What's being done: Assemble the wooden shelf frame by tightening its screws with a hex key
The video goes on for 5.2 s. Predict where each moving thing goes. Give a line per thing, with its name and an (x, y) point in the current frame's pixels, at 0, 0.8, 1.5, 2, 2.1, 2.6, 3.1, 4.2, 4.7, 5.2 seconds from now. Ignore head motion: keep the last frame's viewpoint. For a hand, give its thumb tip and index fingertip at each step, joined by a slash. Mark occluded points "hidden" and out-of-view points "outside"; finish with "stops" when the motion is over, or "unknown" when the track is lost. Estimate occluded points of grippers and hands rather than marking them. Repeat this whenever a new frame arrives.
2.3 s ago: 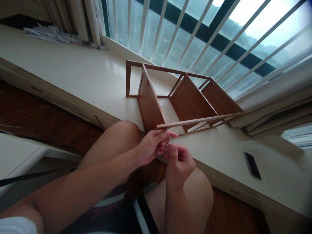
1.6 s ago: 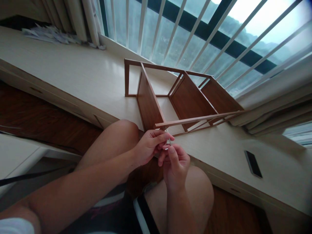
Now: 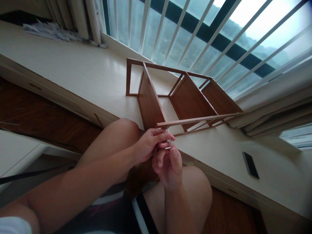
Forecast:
right hand: (173, 148)/(162, 146) (171, 148)/(174, 142) (168, 148)/(165, 148) (167, 149)/(163, 147) (166, 149)/(164, 147) (166, 149)/(164, 147) (166, 149)/(164, 147) (166, 149)/(164, 148) (166, 149)/(164, 148) (169, 148)/(165, 147)

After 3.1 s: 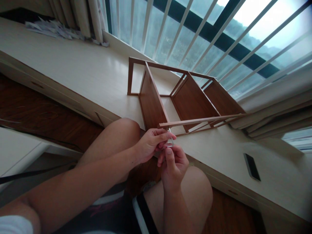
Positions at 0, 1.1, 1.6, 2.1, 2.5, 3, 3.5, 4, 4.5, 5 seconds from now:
right hand: (168, 150)/(166, 147) (168, 150)/(167, 148) (169, 149)/(166, 149) (171, 149)/(167, 148) (171, 150)/(168, 149) (175, 150)/(175, 147) (172, 152)/(180, 145) (173, 150)/(180, 145) (173, 148)/(178, 144) (170, 146)/(168, 151)

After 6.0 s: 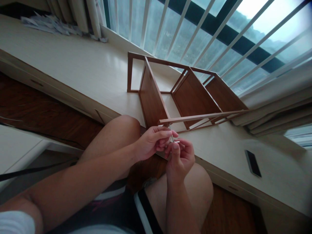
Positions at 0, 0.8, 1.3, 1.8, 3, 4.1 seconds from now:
left hand: (172, 133)/(176, 137) (173, 132)/(176, 137) (174, 133)/(175, 137) (176, 138)/(176, 143) (173, 133)/(176, 138) (174, 132)/(175, 137)
right hand: (175, 144)/(176, 143) (174, 141)/(173, 143) (172, 142)/(166, 144) (173, 145)/(167, 148) (173, 144)/(182, 138) (171, 140)/(169, 146)

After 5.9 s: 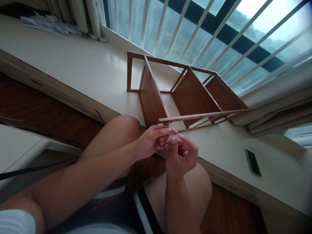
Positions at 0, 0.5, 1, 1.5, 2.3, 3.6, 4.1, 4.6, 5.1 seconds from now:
right hand: (172, 141)/(179, 138) (171, 140)/(171, 145) (171, 141)/(172, 142) (172, 141)/(183, 136) (171, 141)/(174, 140) (172, 139)/(171, 144) (172, 141)/(172, 141) (172, 141)/(174, 140) (172, 141)/(183, 136)

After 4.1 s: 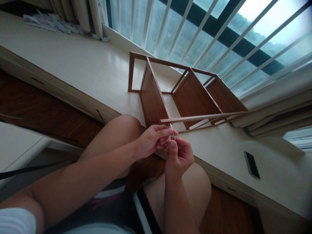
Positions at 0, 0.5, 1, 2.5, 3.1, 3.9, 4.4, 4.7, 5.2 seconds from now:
right hand: (173, 142)/(173, 141) (173, 142)/(175, 141) (173, 141)/(184, 137) (174, 141)/(182, 140) (172, 141)/(179, 142) (172, 140)/(177, 143) (172, 138)/(167, 146) (173, 138)/(164, 145) (172, 141)/(173, 142)

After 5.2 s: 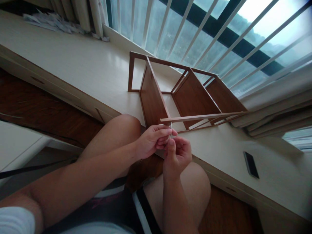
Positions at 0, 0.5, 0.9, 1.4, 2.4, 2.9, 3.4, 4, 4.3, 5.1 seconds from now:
small silver hex key: (172, 132) (172, 132) (173, 132) (173, 132) (171, 131) (171, 131) (171, 131) (171, 131) (171, 132) (172, 155)
left hand: (172, 131)/(174, 136) (171, 131)/(175, 136) (172, 130)/(176, 135) (171, 128)/(174, 134) (171, 128)/(174, 134) (171, 128)/(174, 133) (171, 128)/(175, 133) (172, 128)/(174, 133) (171, 129)/(174, 134) (179, 149)/(171, 151)
right hand: (171, 140)/(173, 142) (172, 140)/(180, 137) (174, 139)/(183, 136) (171, 138)/(173, 140) (172, 137)/(170, 143) (168, 138)/(170, 138) (173, 140)/(171, 136) (172, 136)/(171, 141) (172, 140)/(170, 140) (180, 143)/(173, 143)

